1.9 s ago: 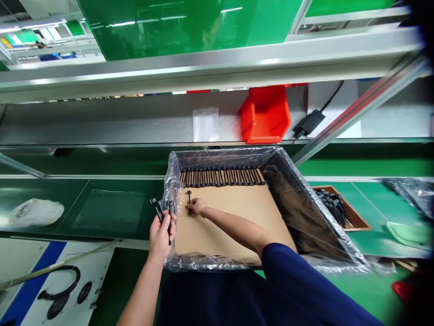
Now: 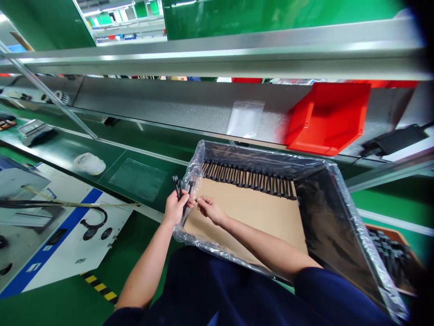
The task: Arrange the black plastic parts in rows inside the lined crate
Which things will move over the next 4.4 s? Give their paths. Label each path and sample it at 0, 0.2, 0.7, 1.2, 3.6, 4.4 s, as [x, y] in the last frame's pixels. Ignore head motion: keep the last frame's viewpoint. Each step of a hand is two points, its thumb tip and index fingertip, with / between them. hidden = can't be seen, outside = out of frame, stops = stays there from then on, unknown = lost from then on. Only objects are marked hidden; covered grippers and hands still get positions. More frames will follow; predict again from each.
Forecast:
black plastic stem part: hidden [196, 193] [202, 215] [190, 214] hidden hidden
left hand: [189, 194]/[187, 193] [196, 199]/[194, 195] [188, 193]/[188, 192] [188, 194]/[189, 191] [203, 217]/[213, 208] [194, 201]/[196, 195]
right hand: [195, 199]/[196, 206] [192, 196]/[190, 198] [203, 213]/[204, 215] [189, 229]/[190, 226] [201, 205]/[202, 207] unknown

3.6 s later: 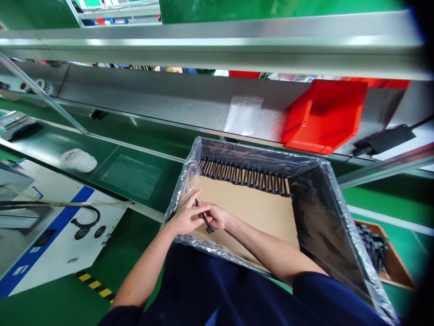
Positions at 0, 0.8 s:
left hand: [200, 216]/[209, 208] [190, 201]/[193, 195]

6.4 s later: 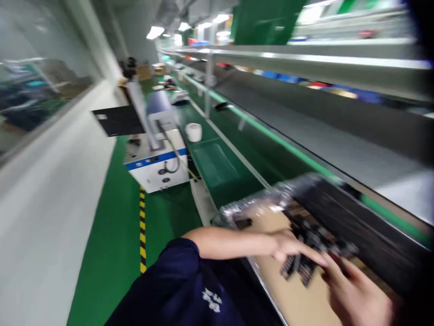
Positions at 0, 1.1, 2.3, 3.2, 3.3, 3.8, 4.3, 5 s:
large bunch of black plastic parts: [309, 251] [299, 195] [295, 198] stops
black plastic stem part: hidden hidden hidden [331, 242] [287, 238] [247, 231] [251, 229] [251, 229]
left hand: [334, 266]/[323, 257] [316, 205]/[310, 199] [312, 211]/[304, 204] [304, 215]/[298, 210] [306, 214]/[299, 209] [302, 215]/[296, 210] [304, 219]/[298, 213] [303, 212]/[301, 208]
right hand: [297, 234]/[296, 232] [251, 230]/[255, 232] [259, 232]/[261, 234] [325, 237]/[321, 238] [287, 240]/[281, 241] [241, 237]/[238, 237] [299, 226]/[290, 225] [255, 232]/[264, 238]

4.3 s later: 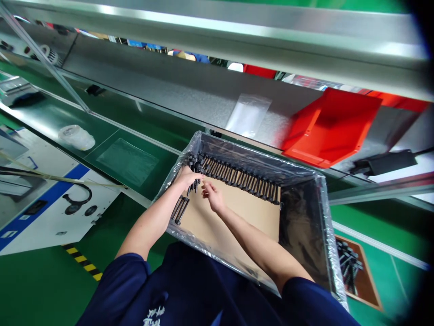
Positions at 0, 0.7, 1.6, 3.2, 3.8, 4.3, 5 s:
large bunch of black plastic parts: [193, 169] [193, 167] [195, 168] [195, 169] [203, 173] [201, 172] [198, 171]
black plastic stem part: hidden hidden hidden hidden hidden [209, 189] [191, 214]
right hand: [205, 184]/[202, 185] [189, 206]/[196, 204] [199, 191]/[200, 193] [192, 217]/[188, 215] [209, 179]/[210, 180] [209, 184]/[213, 188] [190, 208]/[200, 205]

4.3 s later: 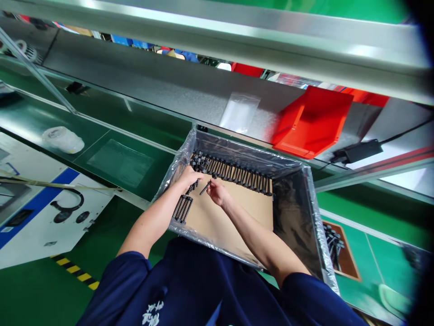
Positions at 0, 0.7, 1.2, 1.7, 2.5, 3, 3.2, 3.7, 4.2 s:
black plastic stem part: [207, 185] [190, 211] stops
black plastic stem part: hidden hidden hidden [215, 184] [191, 213] stops
black plastic stem part: hidden hidden hidden hidden hidden hidden hidden [205, 199] [196, 214]
right hand: [207, 180]/[211, 184] [188, 206]/[198, 202] [208, 175]/[204, 176] [214, 177]/[215, 180] [191, 223]/[189, 223] [208, 176]/[206, 176] [206, 176]/[208, 179] [204, 200]/[205, 197] [199, 205]/[200, 203]

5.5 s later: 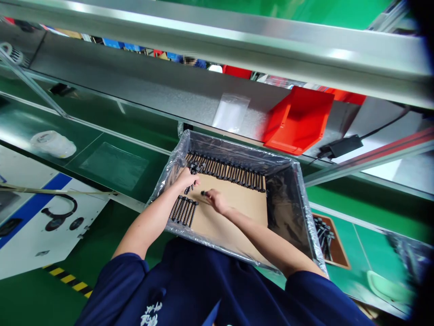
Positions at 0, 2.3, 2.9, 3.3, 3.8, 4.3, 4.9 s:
large bunch of black plastic parts: [192, 175] [195, 176] [199, 179] [194, 176] [194, 176] [196, 178] [200, 180]
black plastic stem part: [205, 194] [196, 216] stops
black plastic stem part: hidden hidden hidden [210, 212] [201, 218] stops
left hand: [203, 180]/[196, 178] [200, 182]/[198, 181] [210, 186]/[205, 186] [203, 177]/[200, 177] [202, 180]/[199, 178] [207, 181]/[202, 179] [211, 181]/[207, 180]
right hand: [205, 195]/[206, 199] [198, 216]/[202, 217] [209, 180]/[210, 184] [209, 212]/[209, 215] [202, 223]/[203, 226] [203, 213]/[204, 215] [210, 188]/[214, 193]

